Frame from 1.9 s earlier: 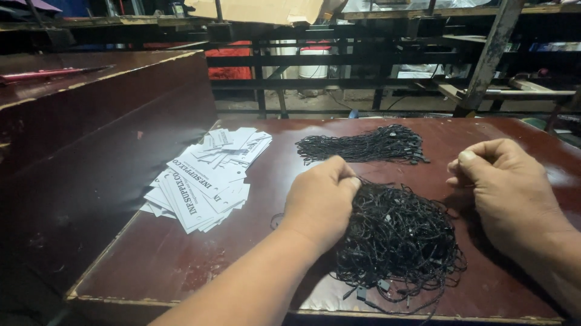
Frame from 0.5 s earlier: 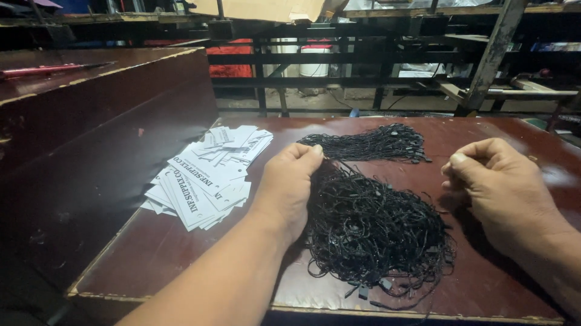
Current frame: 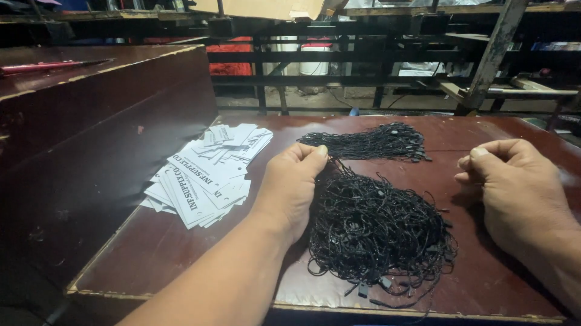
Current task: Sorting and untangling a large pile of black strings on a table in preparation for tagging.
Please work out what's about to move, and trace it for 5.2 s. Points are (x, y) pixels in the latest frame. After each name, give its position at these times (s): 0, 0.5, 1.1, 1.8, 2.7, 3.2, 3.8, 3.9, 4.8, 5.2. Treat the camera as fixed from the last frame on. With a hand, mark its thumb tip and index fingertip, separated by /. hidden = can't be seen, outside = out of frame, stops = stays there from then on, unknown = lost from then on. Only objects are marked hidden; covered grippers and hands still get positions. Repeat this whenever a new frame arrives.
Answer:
single black tag string: (440, 150) (450, 170) (460, 154) (425, 166) (378, 159) (378, 163) (379, 168) (374, 167) (360, 163) (370, 164)
left hand: (326, 150)/(321, 162) (315, 164)/(329, 160) (381, 148)/(381, 163) (432, 199)/(451, 180) (314, 144)/(320, 158) (333, 159)/(331, 170) (323, 164)/(335, 173) (322, 156)/(324, 167) (311, 159)/(316, 167) (319, 155)/(321, 167)
right hand: (476, 151)/(476, 154) (473, 157)/(471, 157) (476, 146)/(472, 151) (422, 172)/(431, 165) (439, 160)/(438, 168) (425, 157)/(422, 161) (421, 157)/(418, 162) (421, 157)/(418, 163) (402, 167)/(401, 175) (422, 162)/(420, 168)

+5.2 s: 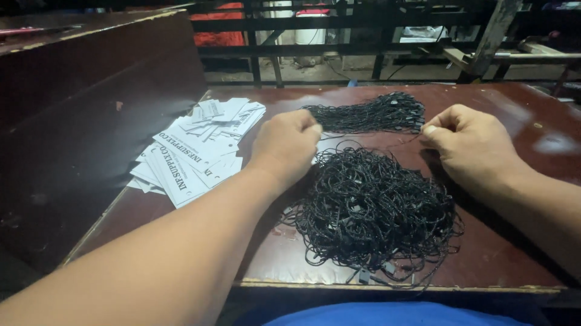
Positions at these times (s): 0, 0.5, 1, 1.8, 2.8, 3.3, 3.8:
tangled pile of black strings: (376, 211) (376, 211) (376, 211) (376, 211) (376, 211) (388, 218) (407, 196)
single black tag string: (370, 135) (368, 130) (359, 139) (364, 133) hidden hidden hidden
left hand: (315, 127)/(318, 140) (297, 118)/(307, 131) (277, 134)/(289, 124) (330, 129)/(308, 128) (289, 92)/(268, 90) (379, 208)/(367, 158) (377, 174)/(374, 152)
right hand: (426, 131)/(424, 138) (429, 114)/(433, 122) (430, 128)/(424, 129) (405, 140)/(410, 127) unknown

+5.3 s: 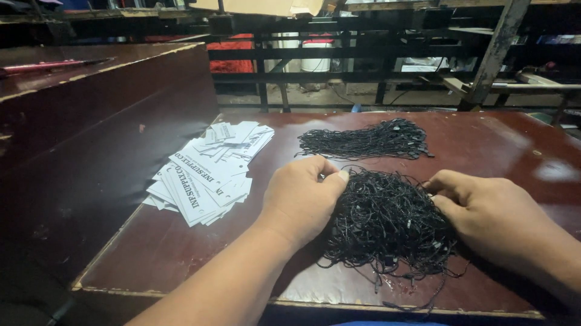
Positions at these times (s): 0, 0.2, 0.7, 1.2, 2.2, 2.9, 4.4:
right hand: (431, 200)/(429, 203) (437, 201)/(436, 209) (438, 195)/(447, 209) (454, 193)/(444, 197) (443, 202)/(441, 203) (448, 192)/(447, 198) (451, 200)/(435, 201)

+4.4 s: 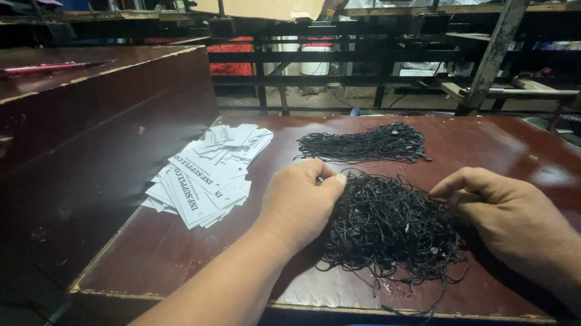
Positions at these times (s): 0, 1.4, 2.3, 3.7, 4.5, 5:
tangled pile of black strings: (390, 226) (399, 230) (395, 246) (382, 246) stops
single black tag string: (436, 199) (445, 185) (431, 146) (379, 167) (364, 163) (370, 168)
left hand: (341, 176)/(338, 192) (362, 171)/(358, 157) (423, 158)/(414, 164) (317, 150)/(321, 161) (321, 176)/(313, 168) (339, 183)/(322, 167)
right hand: (449, 204)/(433, 205) (451, 185)/(447, 177) (441, 130)/(436, 124) (442, 172)/(437, 169) (417, 179)/(413, 166) (421, 179)/(417, 172)

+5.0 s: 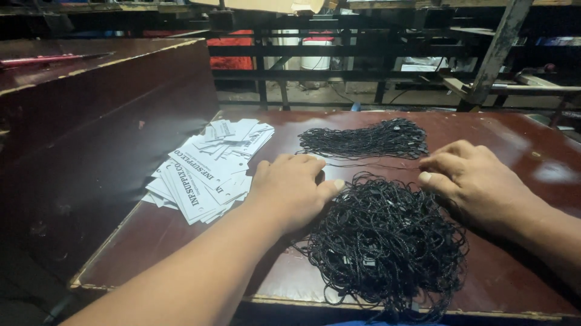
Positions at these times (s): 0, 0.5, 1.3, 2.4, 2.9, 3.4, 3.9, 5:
tangled pile of black strings: (385, 241) (385, 241) (390, 245) (388, 244) (389, 243) (397, 245) (397, 249) (373, 238)
single black tag string: hidden hidden hidden hidden (432, 188) (428, 182) (429, 162) (426, 150)
left hand: (341, 178)/(324, 163) (342, 169)/(320, 160) (352, 178)/(348, 187) (343, 172)/(343, 186) (343, 171)/(343, 185) (394, 153)/(394, 155) (421, 173)/(422, 181) (386, 146)/(384, 151)
right hand: (424, 175)/(419, 168) (409, 167)/(414, 153) (417, 196)/(409, 200) (426, 202)/(424, 196) (436, 181)/(441, 196) (437, 179)/(432, 182) (438, 153)/(447, 143) (460, 152)/(466, 149)

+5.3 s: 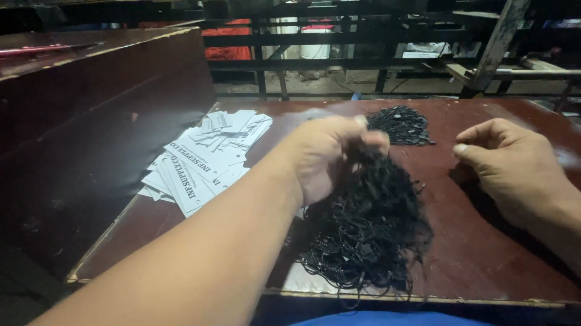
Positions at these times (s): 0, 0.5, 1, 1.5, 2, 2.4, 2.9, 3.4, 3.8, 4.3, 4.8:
single black tag string: (426, 143) (426, 146) (410, 147) (410, 142) (399, 144) (390, 147) (364, 153) (352, 157) (363, 153) (363, 151) hidden
left hand: (366, 124)/(368, 128) (351, 125)/(363, 135) (344, 127)/(346, 134) (342, 112)/(348, 121) (372, 176)/(356, 177) (331, 139)/(332, 154) (293, 150)/(298, 157) (316, 156)/(315, 156) (310, 156)/(311, 156) (312, 156)/(311, 155) (311, 141)/(302, 138)
right hand: (452, 148)/(455, 144) (447, 153)/(447, 149) (445, 156)/(446, 152) (447, 156)/(445, 151) (466, 143)/(472, 140) (452, 156)/(448, 149) (426, 153)/(425, 156) (392, 165)/(378, 159) (425, 148)/(422, 129) (412, 158)/(413, 148) (428, 152)/(429, 135)

